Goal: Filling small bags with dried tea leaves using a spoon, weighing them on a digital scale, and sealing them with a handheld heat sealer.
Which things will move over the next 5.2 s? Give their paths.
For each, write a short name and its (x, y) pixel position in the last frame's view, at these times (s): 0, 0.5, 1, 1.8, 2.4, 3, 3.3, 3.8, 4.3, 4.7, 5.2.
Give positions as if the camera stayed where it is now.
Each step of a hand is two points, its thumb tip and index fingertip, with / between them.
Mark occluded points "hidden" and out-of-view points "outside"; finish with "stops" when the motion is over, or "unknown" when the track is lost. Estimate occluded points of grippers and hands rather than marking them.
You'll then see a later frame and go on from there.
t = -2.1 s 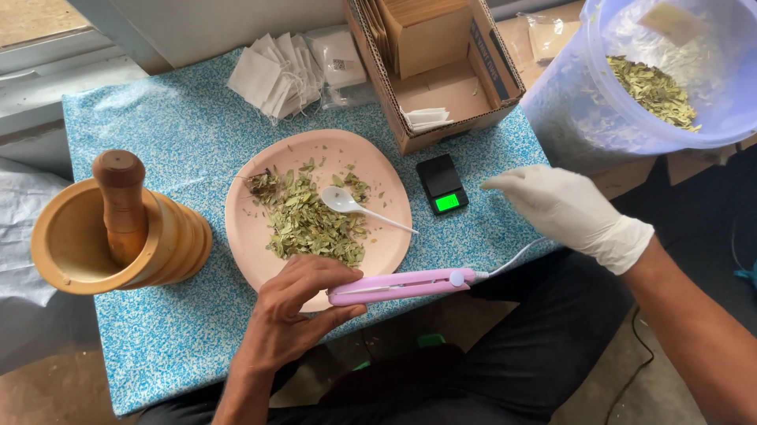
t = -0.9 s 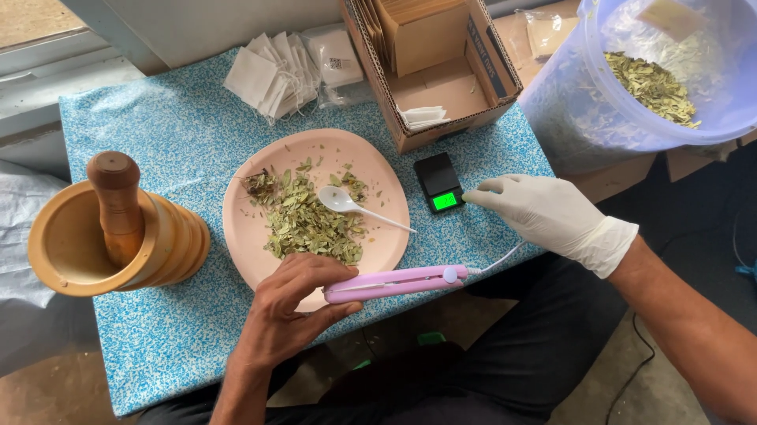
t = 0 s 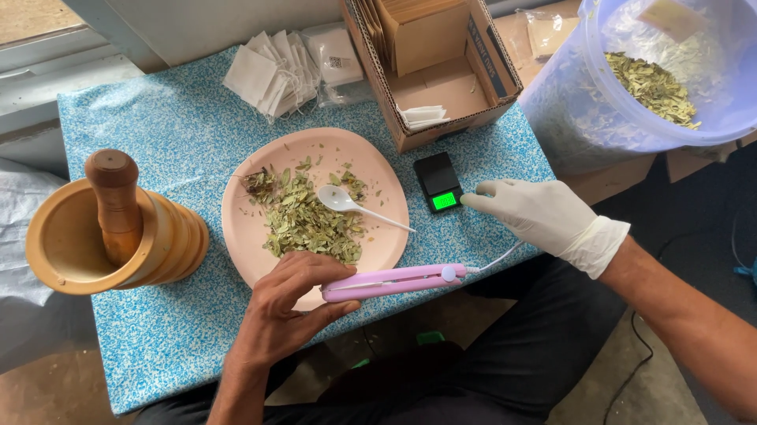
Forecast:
right hand: (514, 197)/(472, 201) (512, 196)/(473, 201) (512, 196)/(474, 200) (510, 196)/(469, 199) (517, 196)/(465, 202) (510, 202)/(465, 201) (504, 202)/(465, 200) (494, 202)/(464, 199) (501, 202)/(464, 200) (494, 205)/(467, 188) (509, 203)/(469, 196)

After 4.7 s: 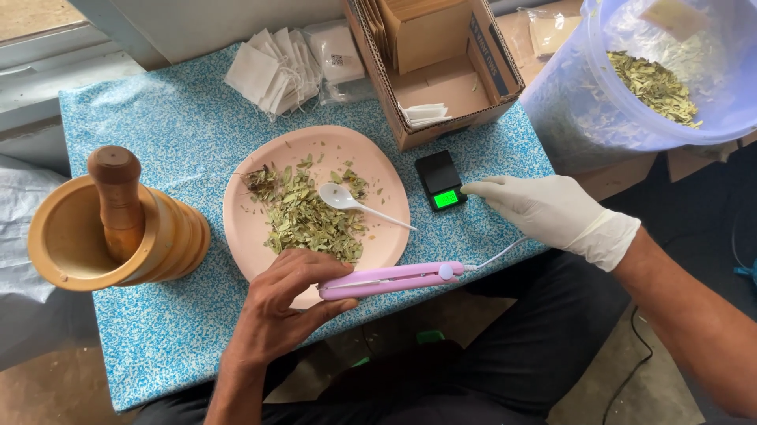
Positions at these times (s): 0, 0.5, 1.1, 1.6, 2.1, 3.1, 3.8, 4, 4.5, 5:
right hand: (495, 204)/(468, 186) (510, 203)/(470, 195) (507, 201)/(463, 198) (497, 210)/(465, 195) (509, 208)/(466, 193) (504, 200)/(470, 186) stops

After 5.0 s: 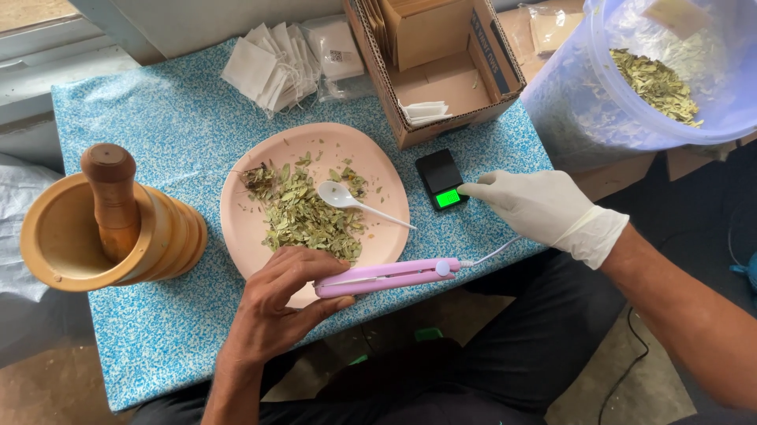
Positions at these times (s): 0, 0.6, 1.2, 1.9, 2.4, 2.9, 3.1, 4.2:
pink handheld heat sealer: (388, 276) (389, 279) (386, 265) (374, 278) (389, 279) (389, 272) (381, 267) (375, 258)
left hand: (354, 302)/(345, 270) (355, 303)/(345, 270) (356, 287)/(350, 256) (358, 300)/(353, 268) (350, 289)/(359, 272) (347, 285)/(351, 271) (341, 280)/(348, 270) (338, 272)/(338, 259)
right hand: (500, 197)/(466, 188) (496, 198)/(476, 178) (442, 250)/(418, 196) (370, 292)/(367, 257) (381, 298)/(383, 270) (384, 294)/(379, 265) (384, 290)/(370, 258) (376, 277)/(368, 251)

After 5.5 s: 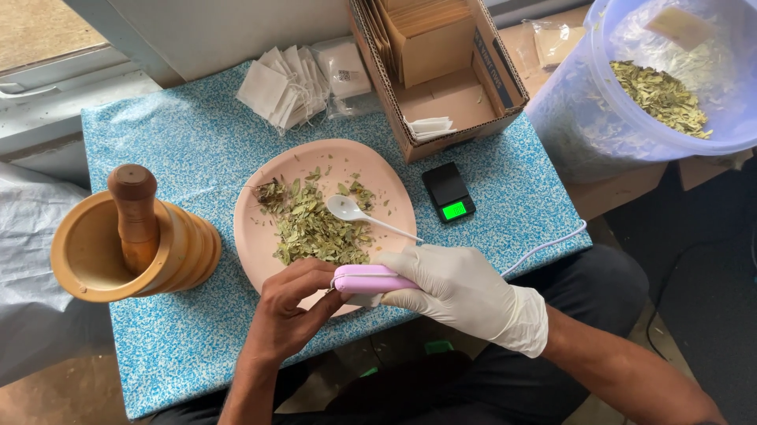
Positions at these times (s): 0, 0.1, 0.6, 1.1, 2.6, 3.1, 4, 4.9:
pink handheld heat sealer: (390, 279) (391, 279) (405, 266) (520, 172) (498, 157) stops
filled white tea bag: (362, 299) (362, 299) (352, 285) (332, 272) (377, 283) (436, 205) (456, 170) (441, 177)
left hand: (352, 292)/(351, 282) (350, 292)/(349, 282) (342, 287)/(341, 280) (322, 275)/(319, 271) (357, 286)/(362, 283) (342, 269)/(336, 227) (284, 256)/(288, 234) (282, 259)/(289, 240)
right hand: (389, 299)/(379, 262) (388, 299)/(377, 258) (399, 289)/(373, 232) (505, 187)/(511, 147) (453, 266)/(438, 234) (445, 210)/(448, 198) (468, 163)/(470, 153) (458, 162)/(446, 163)

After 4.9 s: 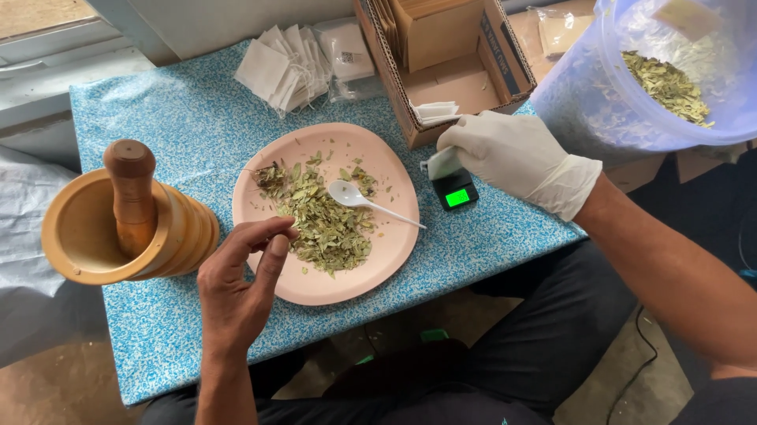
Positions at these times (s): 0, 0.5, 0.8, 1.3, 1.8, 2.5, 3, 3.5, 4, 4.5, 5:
pink handheld heat sealer: (506, 140) (506, 140) (506, 140) (506, 140) (506, 140) (524, 170) (528, 162) (530, 153) stops
filled white tea bag: (444, 163) (454, 156) (462, 154) (458, 161) stops
right hand: (462, 147)/(449, 148) (476, 145)/(472, 142) (483, 143)/(478, 129) (485, 152)/(477, 125) (501, 139)/(487, 141) (509, 187)/(536, 157) (514, 186)/(549, 164) (527, 162)/(531, 161) (501, 164)/(494, 169) (509, 194)/(494, 182) (504, 206)/(483, 194)

